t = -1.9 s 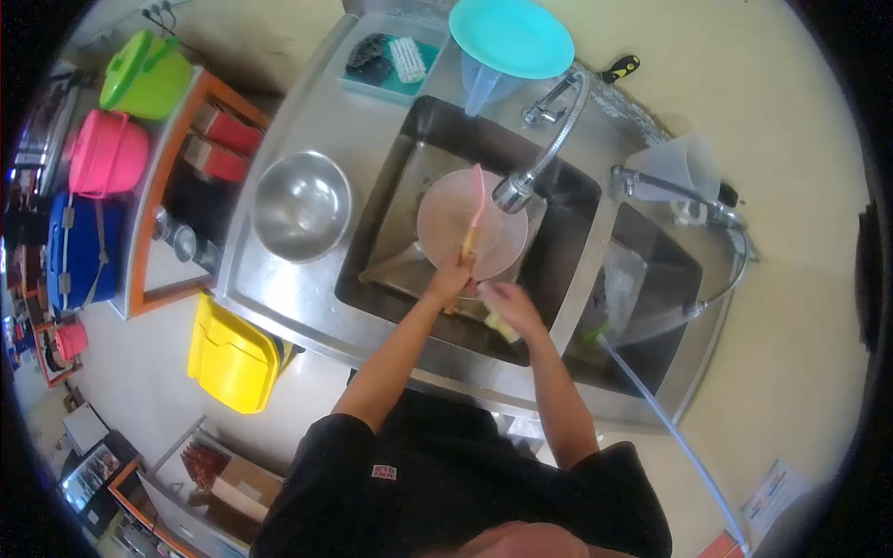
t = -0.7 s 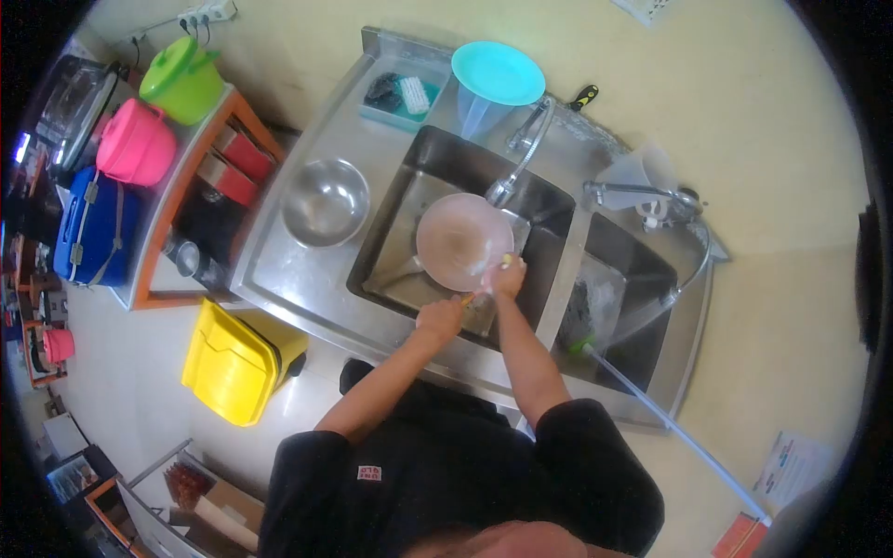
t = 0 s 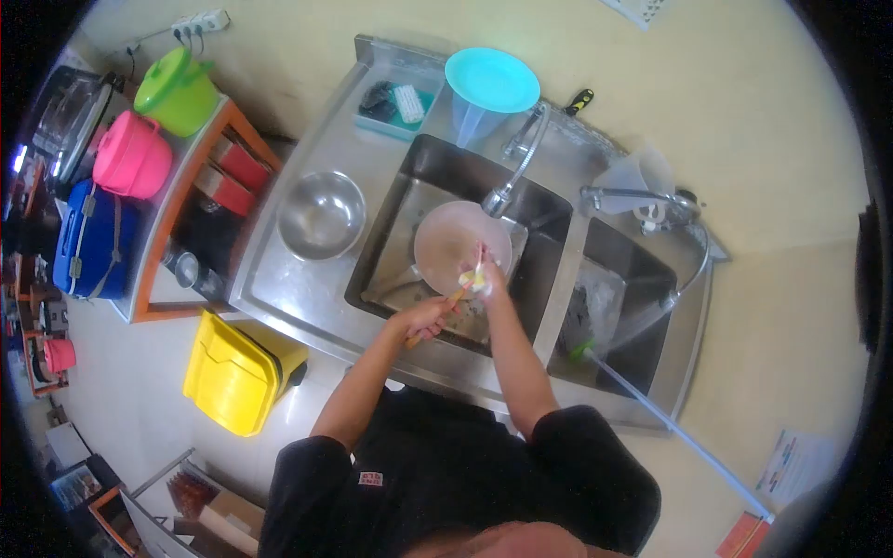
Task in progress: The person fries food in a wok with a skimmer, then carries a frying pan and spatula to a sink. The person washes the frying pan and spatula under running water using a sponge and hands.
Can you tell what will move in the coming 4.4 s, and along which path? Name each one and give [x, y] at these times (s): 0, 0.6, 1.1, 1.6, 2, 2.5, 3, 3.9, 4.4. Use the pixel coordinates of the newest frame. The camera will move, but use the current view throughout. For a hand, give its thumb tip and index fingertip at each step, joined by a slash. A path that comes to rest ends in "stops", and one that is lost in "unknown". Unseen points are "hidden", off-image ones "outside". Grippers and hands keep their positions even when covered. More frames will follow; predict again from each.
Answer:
pink spatula with wooden handle: [455, 297] [420, 283] [432, 282] [441, 252] [430, 267] [442, 266] [473, 308] [438, 262] [438, 282]
yellow sponge: [474, 279] [424, 152] [405, 113] stops
flexible chrome faucet with spray head: [500, 201] [500, 201] [500, 201] [500, 201] [500, 201] [500, 201] [500, 201] [481, 193] [492, 188]
left hand: [455, 300]/[457, 313] [422, 291]/[421, 300] [435, 284]/[436, 291] [451, 248]/[450, 264] [428, 278]/[436, 275] [444, 284]/[446, 266] [460, 230]/[461, 229] [441, 270]/[446, 263] [433, 290]/[433, 287]
right hand: [481, 250]/[478, 241] [411, 157]/[430, 129] [541, 164]/[542, 161] [514, 188]/[514, 183] [482, 213]/[476, 210] [468, 249]/[471, 243] [466, 270]/[460, 274] [483, 183]/[485, 176] [486, 184]/[490, 176]

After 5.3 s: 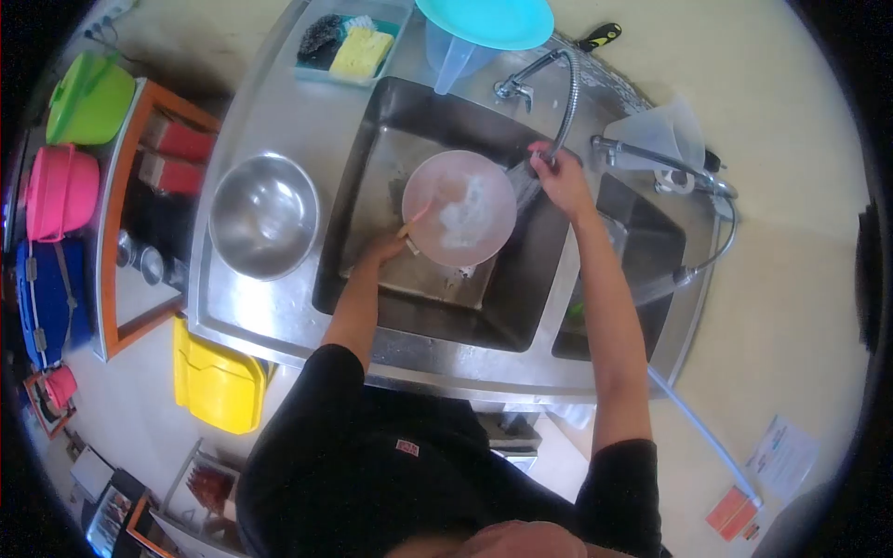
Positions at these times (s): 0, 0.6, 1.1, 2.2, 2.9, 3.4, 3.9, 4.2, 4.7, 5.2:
pink frying pan: [459, 209] [477, 235] [485, 264] [469, 229] [463, 204] [455, 203] [464, 210] [453, 215] [429, 210] [430, 198]
pink spatula with wooden handle: [406, 230] [428, 256] [417, 280] [400, 238] [388, 274] [396, 273] [415, 259] [406, 261] [377, 258] [377, 249]
flexible chrome faucet with spray head: [544, 160] [519, 167] [491, 144] [499, 188] [492, 193] [461, 164] [492, 176] [485, 175] [481, 173] [478, 171]
left hand: [407, 239]/[400, 244] [437, 268]/[428, 277] [418, 310]/[398, 319] [412, 255]/[397, 257] [398, 310]/[395, 315] [409, 299]/[405, 307] [424, 280]/[424, 287] [419, 278]/[419, 285] [367, 277]/[361, 271] [368, 264]/[371, 254]
right hand: [533, 166]/[531, 155] [508, 162]/[504, 153] [484, 141]/[487, 131] [502, 181]/[492, 172] [496, 182]/[485, 177] [464, 154]/[454, 145] [490, 168]/[482, 163] [486, 167]/[477, 160] stops

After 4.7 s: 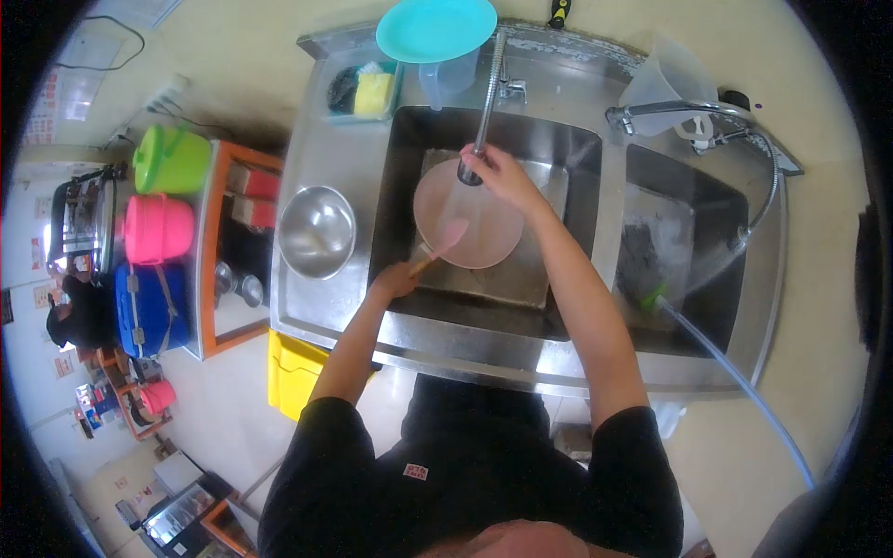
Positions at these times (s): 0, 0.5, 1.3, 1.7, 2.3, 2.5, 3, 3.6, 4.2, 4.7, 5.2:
pink frying pan: [469, 213] [482, 207] stops
pink spatula with wooden handle: [426, 261] [438, 257] [465, 265] [444, 273] [511, 276] [499, 284] [460, 259] [484, 248] [480, 256] [438, 253] [445, 259]
left hand: [417, 278]/[413, 274] [429, 271]/[433, 262] [469, 247]/[479, 249] [445, 265]/[456, 271] [480, 230]/[487, 238] [480, 172]/[487, 170] [461, 195]/[461, 184] [479, 253]/[484, 248] [475, 268]/[482, 256] [424, 272]/[426, 255] [432, 274]/[437, 257]
right hand: [468, 158]/[465, 157] [467, 158]/[466, 153] [491, 156]/[491, 154] [487, 185]/[478, 183] [490, 224]/[489, 220] [500, 230]/[500, 230] [462, 219]/[457, 217] [484, 194]/[491, 191] [488, 211]/[493, 207] [530, 128]/[543, 116] [525, 98]/[528, 95]

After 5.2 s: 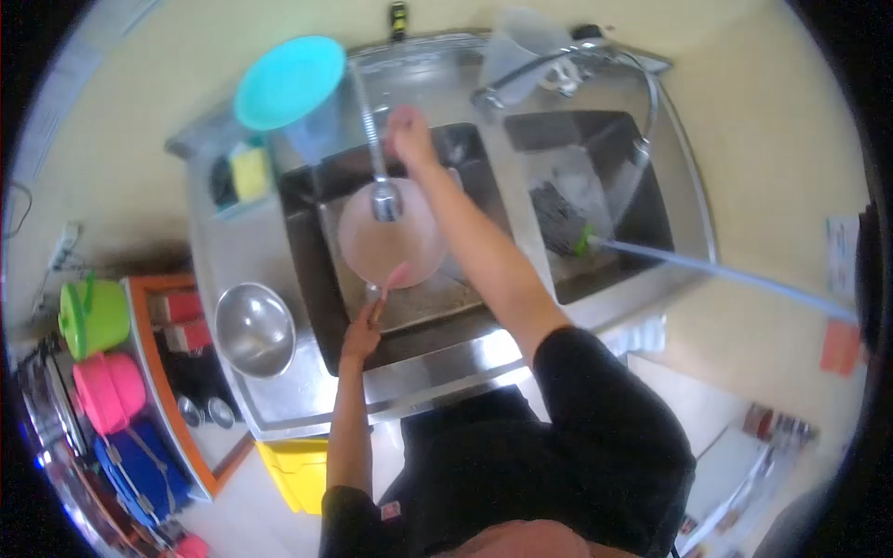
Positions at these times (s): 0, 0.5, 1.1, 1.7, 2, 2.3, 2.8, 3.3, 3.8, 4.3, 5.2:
pink spatula with wooden handle: [381, 301] [372, 304] [360, 308] [361, 318] [362, 315] [360, 313] [362, 311] [362, 306] [361, 306] [366, 310] [374, 297]
mop with blue handle and green head: [712, 266] [735, 274] [803, 224] [817, 227] [805, 204] [797, 192] [766, 156] [710, 95] [686, 87] stops
left hand: [376, 321]/[373, 302] [373, 319]/[365, 306] [369, 323]/[360, 312] [366, 326]/[359, 315] [366, 324]/[360, 313] [367, 322]/[359, 311] [367, 320]/[361, 311] [367, 319]/[360, 310] [367, 320]/[361, 310] [372, 324]/[359, 317] [376, 309]/[376, 312]
right hand: [392, 119]/[393, 115] [748, 266]/[745, 278] unknown

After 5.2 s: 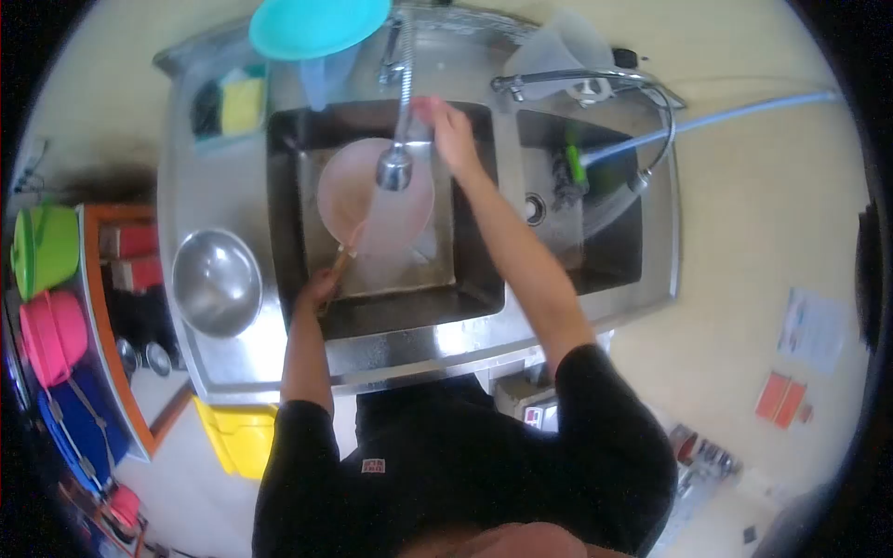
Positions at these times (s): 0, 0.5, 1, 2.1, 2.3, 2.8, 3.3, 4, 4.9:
pink frying pan: [375, 195] [382, 232] [378, 249] [400, 263] [394, 264] [444, 271] [451, 271] [462, 246] [452, 261]
pink spatula with wooden handle: [342, 261] [358, 268] [363, 282] [366, 308] [372, 300] [398, 317] [395, 316] [383, 280] [379, 293]
flexible chrome faucet with spray head: [395, 167] [399, 155] [380, 177] [393, 166] [416, 166] [405, 118] [382, 137] [396, 162] [396, 162]
mop with blue handle and green head: [698, 123] [698, 123] [698, 123] [698, 123] [698, 123] [698, 123] [698, 123] [698, 123] [757, 245]
left hand: [342, 273]/[340, 276] [360, 287]/[359, 295] [371, 294]/[367, 303] [365, 341]/[359, 323] [357, 338]/[349, 314] [383, 370]/[376, 325] [390, 370]/[378, 334] [388, 329]/[372, 310] [391, 330]/[371, 319]
right hand: [433, 100]/[416, 101] [383, 142]/[390, 136] [372, 156]/[374, 154] [385, 158]/[388, 147] [410, 158]/[416, 140] [402, 122]/[401, 105] [382, 148]/[385, 132] [714, 121]/[708, 123] [787, 240]/[778, 243]

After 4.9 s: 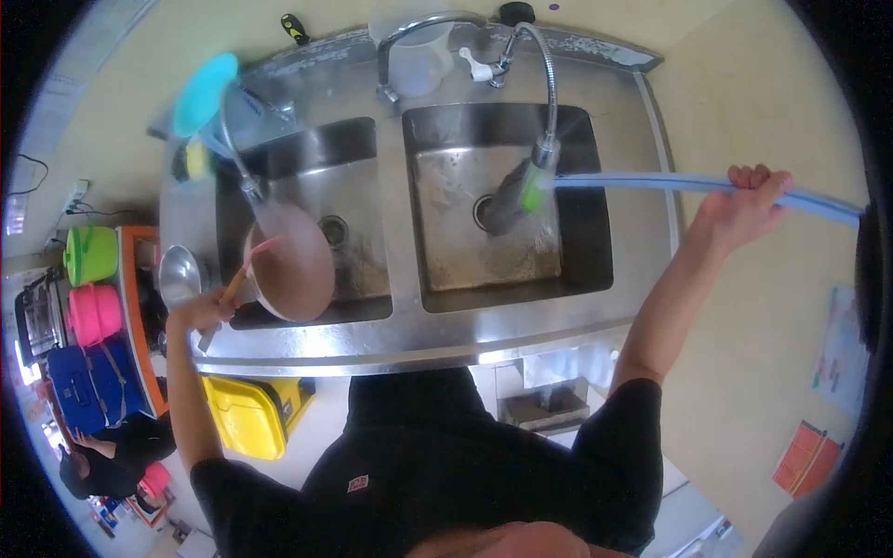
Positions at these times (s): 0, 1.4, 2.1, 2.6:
pink frying pan: [290, 262] [276, 280] [257, 281] [264, 289]
pink spatula with wooden handle: [234, 286] [233, 300] [231, 302] [248, 270]
mop with blue handle and green head: [691, 183] [659, 292] stops
left hand: [235, 312]/[235, 305] [236, 325]/[240, 315] [234, 327]/[236, 318] [225, 298]/[227, 284]
right hand: [786, 171]/[770, 182] [374, 194]/[371, 181] [275, 109]/[278, 100] [355, 291]/[349, 283]

